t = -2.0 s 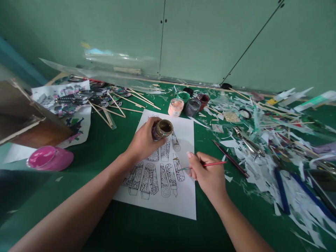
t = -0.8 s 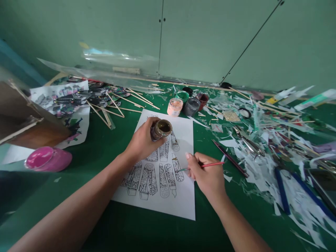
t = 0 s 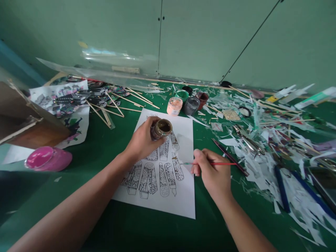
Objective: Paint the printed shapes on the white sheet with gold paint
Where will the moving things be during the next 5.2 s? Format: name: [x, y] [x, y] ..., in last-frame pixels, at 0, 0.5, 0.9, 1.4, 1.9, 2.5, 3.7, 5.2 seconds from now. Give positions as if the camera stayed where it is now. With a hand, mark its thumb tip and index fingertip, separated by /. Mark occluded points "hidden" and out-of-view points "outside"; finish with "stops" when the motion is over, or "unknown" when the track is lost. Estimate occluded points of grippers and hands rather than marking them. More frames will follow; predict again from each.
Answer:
open jar of gold paint: [162, 129] [169, 139] [167, 138] [159, 129] stops
thin red paintbrush: [209, 164] [203, 146] [206, 140] [200, 149] [199, 159] stops
left hand: [162, 138]/[161, 122] [165, 148]/[170, 131] [163, 147]/[168, 130] [162, 139]/[157, 123] stops
right hand: [196, 150]/[197, 168] [194, 130]/[191, 147] [211, 124]/[199, 139] [189, 137]/[190, 158] [185, 147]/[193, 165] [185, 147]/[193, 165] [183, 148]/[192, 167] [185, 147]/[193, 165]

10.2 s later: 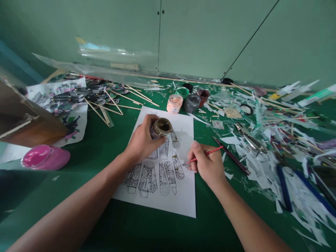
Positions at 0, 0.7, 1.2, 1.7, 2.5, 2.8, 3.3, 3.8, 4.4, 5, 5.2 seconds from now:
open jar of gold paint: [161, 127] [161, 127] [161, 127] [161, 129] [165, 152] [164, 153] [157, 148] [160, 150] [160, 149] [153, 141] [151, 137]
thin red paintbrush: [202, 155] [198, 157] [199, 157] [215, 153] [198, 170] [201, 168] [205, 163] [208, 163] [204, 166] [206, 168] [207, 169]
left hand: [163, 137]/[159, 121] [163, 138]/[159, 121] [163, 137]/[159, 121] [163, 138]/[160, 121] [161, 161]/[164, 142] [161, 162]/[165, 144] [159, 158]/[157, 139] [161, 161]/[160, 141] [161, 161]/[159, 140] [158, 153]/[151, 134] [158, 149]/[146, 131]
right hand: [191, 141]/[190, 161] [184, 145]/[188, 165] [185, 145]/[189, 164] [206, 135]/[203, 155] [198, 163]/[187, 169] [201, 161]/[189, 167] [229, 152]/[208, 158] [218, 155]/[201, 158] [206, 159]/[194, 162] [219, 149]/[201, 164] [194, 155]/[195, 170]

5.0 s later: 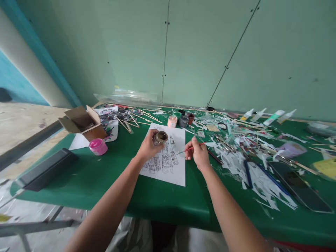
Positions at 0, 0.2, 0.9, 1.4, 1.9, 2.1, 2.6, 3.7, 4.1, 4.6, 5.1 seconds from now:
right hand: [192, 136]/[186, 149] [181, 141]/[184, 154] [178, 144]/[181, 156] stops

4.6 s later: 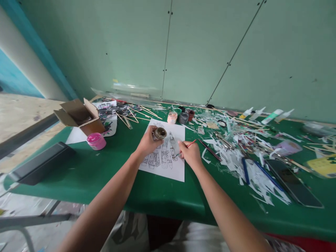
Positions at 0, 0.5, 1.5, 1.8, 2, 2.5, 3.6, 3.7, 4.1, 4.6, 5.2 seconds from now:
open jar of gold paint: [159, 134] [159, 134] [166, 142] [166, 142] [166, 141] [163, 136] stops
left hand: [163, 141]/[158, 131] [163, 141]/[158, 131] [166, 149]/[169, 136] [165, 149]/[169, 136] [165, 148]/[167, 135] [165, 144]/[163, 132] stops
right hand: [178, 141]/[181, 152] [178, 141]/[181, 152] [186, 136]/[184, 145] [187, 135]/[184, 143] [192, 133]/[187, 141] [187, 134]/[186, 147] [180, 141]/[184, 153] [180, 141]/[184, 152] [185, 140]/[184, 154] [180, 144]/[185, 156] [181, 144]/[185, 156]

